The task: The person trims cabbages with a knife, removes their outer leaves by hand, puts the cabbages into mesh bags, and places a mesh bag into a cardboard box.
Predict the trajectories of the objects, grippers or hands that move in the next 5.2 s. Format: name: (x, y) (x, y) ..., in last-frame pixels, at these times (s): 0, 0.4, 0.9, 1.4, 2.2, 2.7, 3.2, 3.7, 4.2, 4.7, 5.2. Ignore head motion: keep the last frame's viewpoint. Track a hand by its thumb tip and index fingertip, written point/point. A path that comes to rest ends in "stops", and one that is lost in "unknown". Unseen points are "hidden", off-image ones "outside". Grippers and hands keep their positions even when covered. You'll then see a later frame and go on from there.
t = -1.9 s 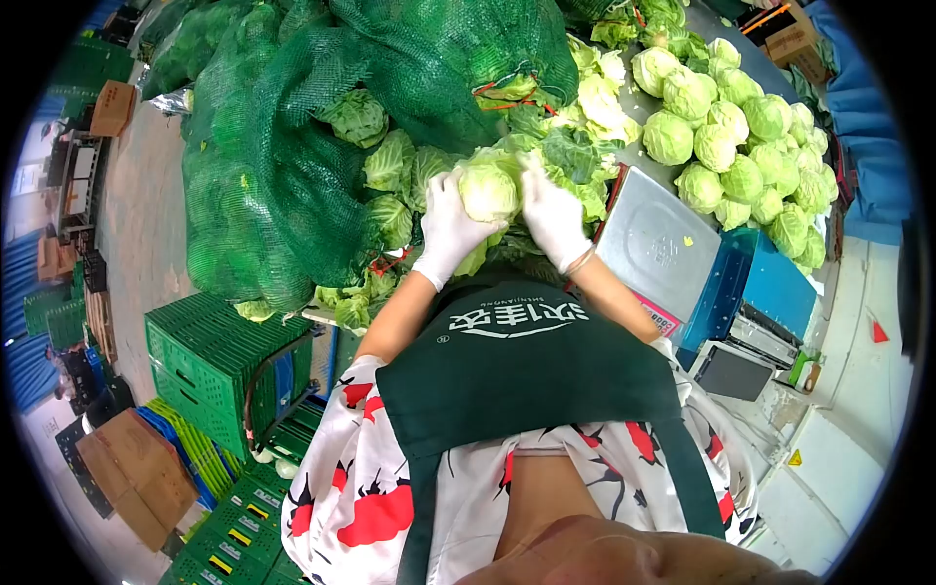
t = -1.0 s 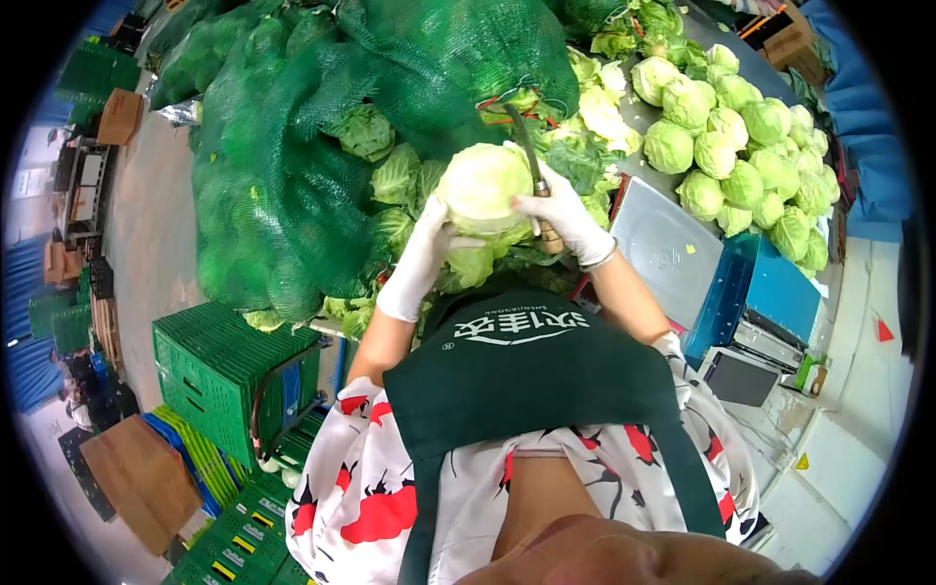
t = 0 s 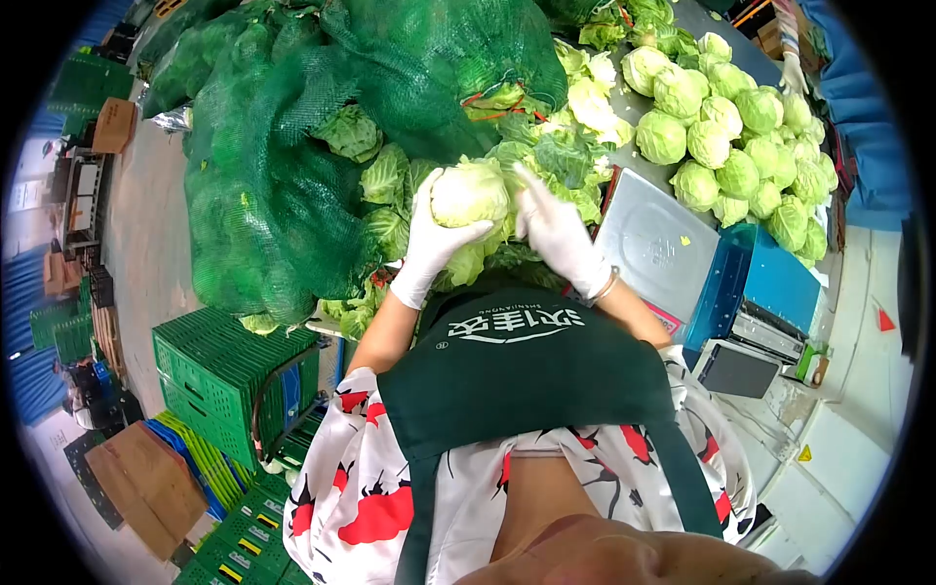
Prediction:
curved knife with wooden handle: (512, 183) (468, 198) (568, 179) (544, 183) (741, 136) (665, 147) (652, 193) (557, 189) (507, 192) (516, 185) (508, 187)
pale green cabbage: (469, 197) (463, 199) (408, 211) (486, 202) (755, 129) (747, 132) stops
green cabbage with dark outer leaves: (350, 132) (350, 132) (350, 132) (350, 132) (348, 133) (354, 139) (372, 151) (484, 190) (487, 187) (492, 187) (479, 213)
left hand: (488, 228)/(443, 173) (487, 232)/(431, 176) (350, 213)/(406, 183) (430, 190)/(482, 182) (354, 131)/(337, 126) (377, 138)/(340, 108) (380, 170)/(340, 111) (473, 228)/(447, 159) (501, 213)/(451, 165) (508, 211)/(461, 164) (480, 248)/(447, 188)
right hand: (520, 197)/(518, 170) (480, 216)/(486, 175) (569, 151)/(560, 142) (519, 236)/(514, 175) (745, 125)/(782, 137) (652, 145)/(651, 135) (638, 192)/(635, 188) (552, 204)/(555, 181) (521, 205)/(528, 202) (531, 193)/(532, 189) (539, 189)/(540, 185)

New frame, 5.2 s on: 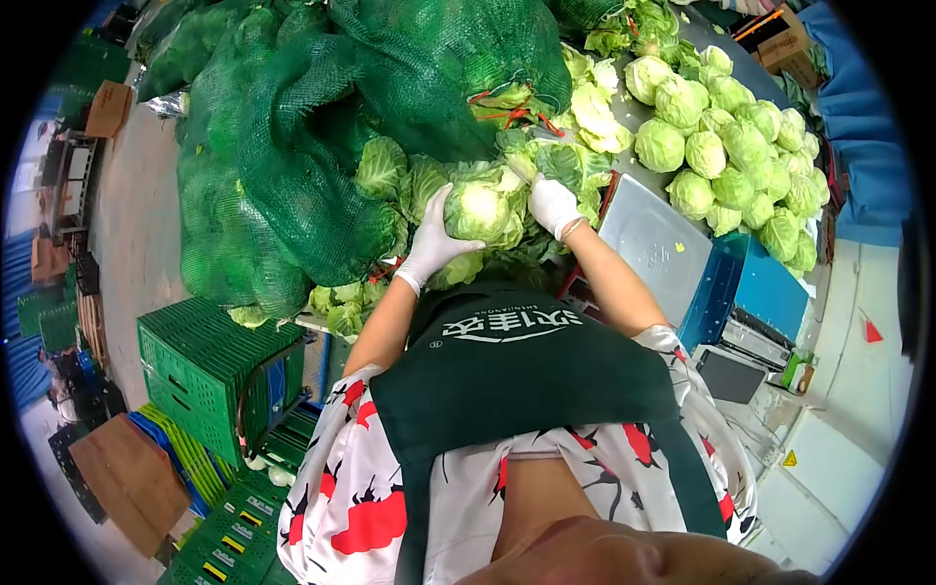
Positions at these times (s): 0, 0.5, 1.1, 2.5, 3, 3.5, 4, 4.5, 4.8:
curved knife with wooden handle: (509, 186) (501, 188) (493, 192) (540, 178) (478, 195) (473, 171) (502, 172) (526, 157) (511, 160)
green cabbage with dark outer leaves: (478, 211) (465, 212) (446, 217) (446, 225) (461, 193) (457, 196) (423, 211) (448, 225) (458, 213)
left hand: (479, 246)/(449, 184) (476, 241)/(435, 192) (460, 219)/(410, 210) (458, 241)/(406, 194) (483, 215)/(427, 172) (474, 217)/(430, 177) (431, 225)/(401, 199) (439, 247)/(425, 205) (444, 241)/(441, 191)
right hand: (539, 190)/(540, 186) (490, 202)/(502, 204) (502, 212)/(505, 209) (529, 184)/(542, 184) (484, 201)/(488, 177) (480, 182)/(477, 166) (477, 184)/(507, 155) (510, 171)/(529, 165) (493, 172)/(491, 178)

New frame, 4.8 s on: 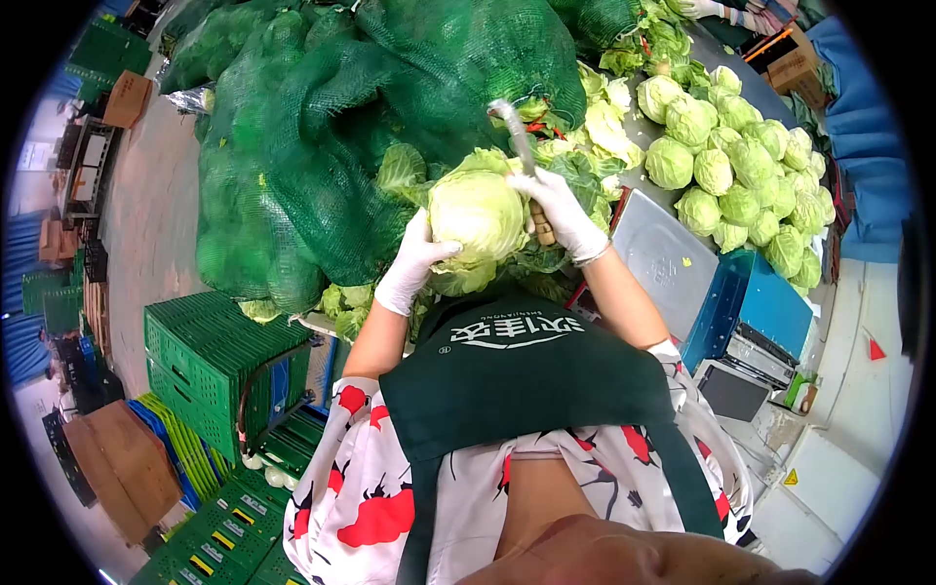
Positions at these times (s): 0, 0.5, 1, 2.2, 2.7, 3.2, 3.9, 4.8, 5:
curved knife with wooden handle: (528, 168) (528, 158) (504, 200) (562, 165) (479, 245) (544, 175) (550, 171) (533, 197) (462, 206)
green cabbage with dark outer leaves: (477, 215) (465, 227) (435, 192) (452, 208) (446, 212) (437, 215) (428, 233) (443, 207) (447, 206)
left hand: (462, 241)/(460, 195) (433, 218)/(455, 205) (384, 186)/(442, 168) (404, 197)/(454, 180) (407, 202)/(447, 194) (394, 224)/(433, 188) (375, 226)/(426, 192) (469, 236)/(416, 177) (478, 240)/(413, 178)
right hand: (511, 179)/(509, 185) (501, 178)/(515, 168) (472, 219)/(491, 161) (542, 172)/(536, 175) (492, 231)/(480, 207) (521, 191)/(529, 166) (533, 179)/(550, 162) (525, 203)/(525, 173) (487, 220)/(487, 177)

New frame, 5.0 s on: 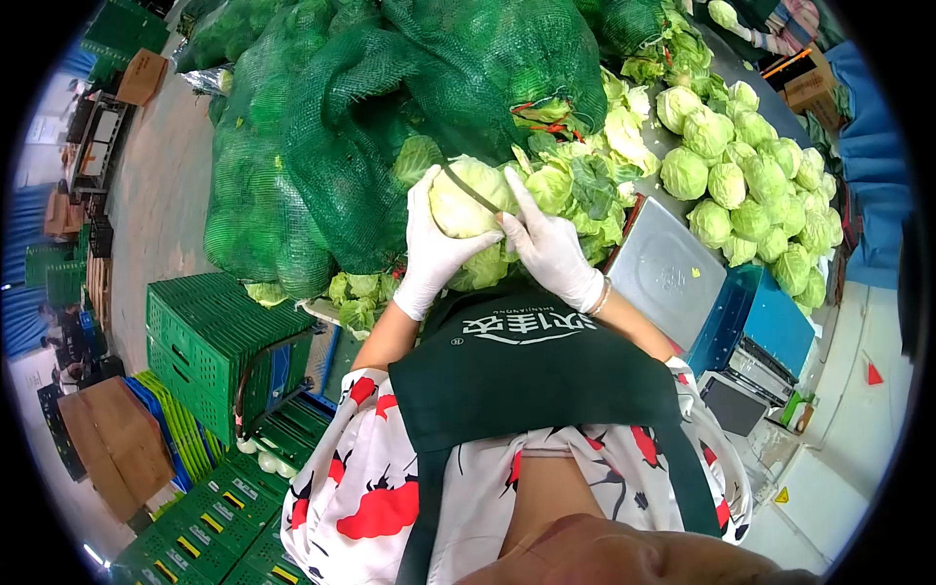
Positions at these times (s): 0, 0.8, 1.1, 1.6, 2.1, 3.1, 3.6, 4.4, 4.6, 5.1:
curved knife with wooden handle: (483, 200) (497, 228) (511, 175) (586, 164) (578, 200) (759, 178) (798, 177) (663, 155) (658, 155) (459, 124)
green cabbage with dark outer leaves: (469, 199) (483, 214) (500, 240) (454, 214) (539, 221) (816, 221) (802, 229) stops
green mesh bag: (322, 167) (322, 167) (322, 167) (322, 167) (322, 167) (322, 167) (318, 144) (317, 140) (295, 124) (313, 207)
left hand: (496, 236)/(435, 169) (502, 262)/(452, 175) (508, 287)/(478, 195) (385, 208)/(447, 177) (540, 213)/(541, 173) (406, 116)/(400, 114) (306, 22)/(302, 34) (324, 22)/(324, 21) (254, 25)/(256, 14) (198, 182)/(196, 179)
right hand: (507, 216)/(510, 173) (513, 237)/(508, 182) (526, 197)/(530, 159) (553, 195)/(564, 150) (544, 258)/(567, 185) (805, 241)/(807, 227) (784, 168)/(788, 168) (651, 150)/(645, 149) (647, 149)/(640, 153) (442, 143)/(448, 131)

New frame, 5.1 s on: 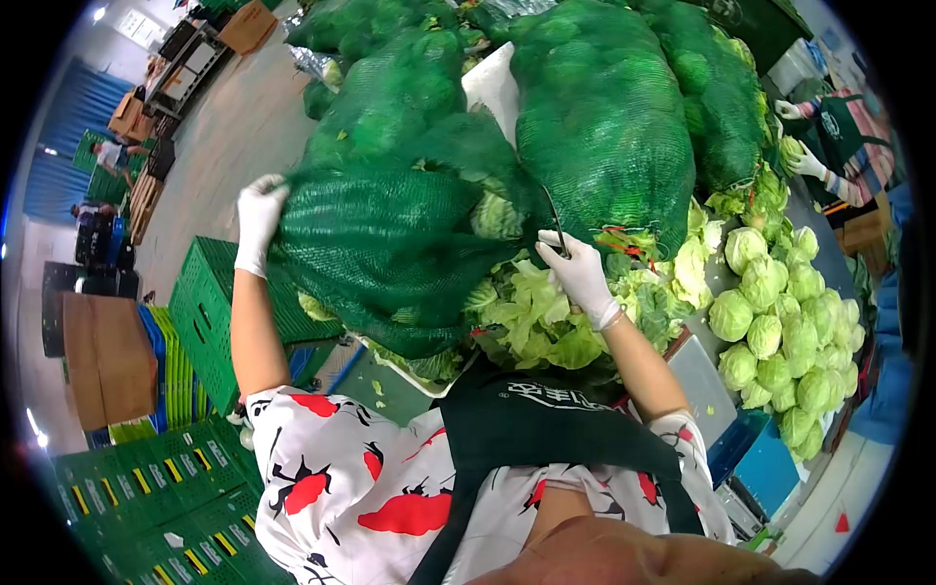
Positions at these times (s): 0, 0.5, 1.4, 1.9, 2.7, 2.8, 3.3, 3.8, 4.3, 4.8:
curved knife with wooden handle: (559, 234) (495, 238) (504, 297) (483, 272) (628, 351) (623, 347) (608, 335) (602, 332) (602, 356) (589, 330)
small leafy green cabbage: hidden hidden (436, 238) (427, 252) (570, 308) (578, 320) (586, 322) (587, 318) (555, 342) (568, 329)
green mesh bag: (392, 249) (407, 271) (422, 307) (414, 323) (419, 274) stops
left hand: (291, 187)/(288, 181) (351, 236)/(356, 183) (440, 279)/(416, 220) (440, 267)/(393, 234) (572, 333)/(554, 289) (582, 340)/(567, 299) (591, 348)/(580, 306) (582, 345)/(566, 291) (564, 349)/(532, 306) (575, 336)/(565, 308)
right hand: (540, 249)/(546, 234) (469, 254)/(489, 212) (488, 268)/(478, 271) (453, 280)/(461, 280) (619, 355)/(627, 340) (618, 353)/(624, 344) (604, 349)/(613, 347) (604, 344)/(608, 346) (598, 350)/(597, 365) (594, 344)/(606, 319)

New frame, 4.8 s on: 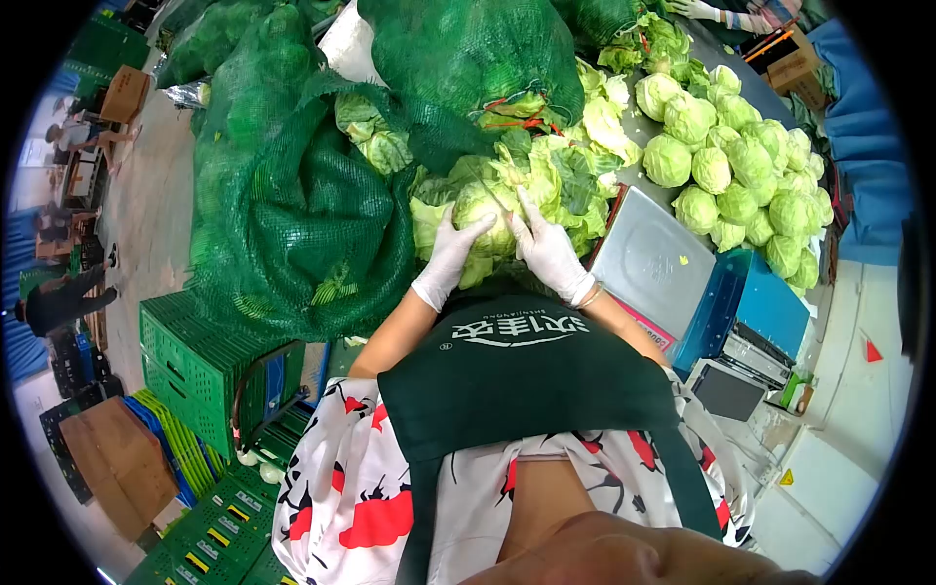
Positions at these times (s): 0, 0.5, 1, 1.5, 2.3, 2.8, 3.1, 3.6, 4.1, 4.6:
curved knife with wooden handle: (505, 209) (567, 174) (560, 159) (576, 156) (523, 191) (574, 197) (508, 191) (544, 196) (536, 197) (530, 195)
small leafy green cabbage: (484, 216) (480, 202) (522, 196) (494, 216) (511, 203) (500, 207) (503, 198) (487, 209) (479, 210) (504, 203)
left hand: (491, 219)/(475, 199) (448, 206)/(478, 183) (505, 189)/(505, 169) (477, 208)/(488, 197) (518, 234)/(485, 166) (510, 238)/(476, 182) (518, 232)/(478, 180) (505, 226)/(453, 192) (489, 234)/(459, 186) (518, 230)/(474, 172)
right hand: (515, 220)/(519, 192) (570, 180)/(562, 179) (552, 168)/(538, 164) (546, 165)/(556, 172) (531, 208)/(539, 186) (569, 176)/(561, 184) (515, 205)/(541, 180) (533, 193)/(538, 187) (539, 215)/(544, 203) (535, 203)/(532, 190)

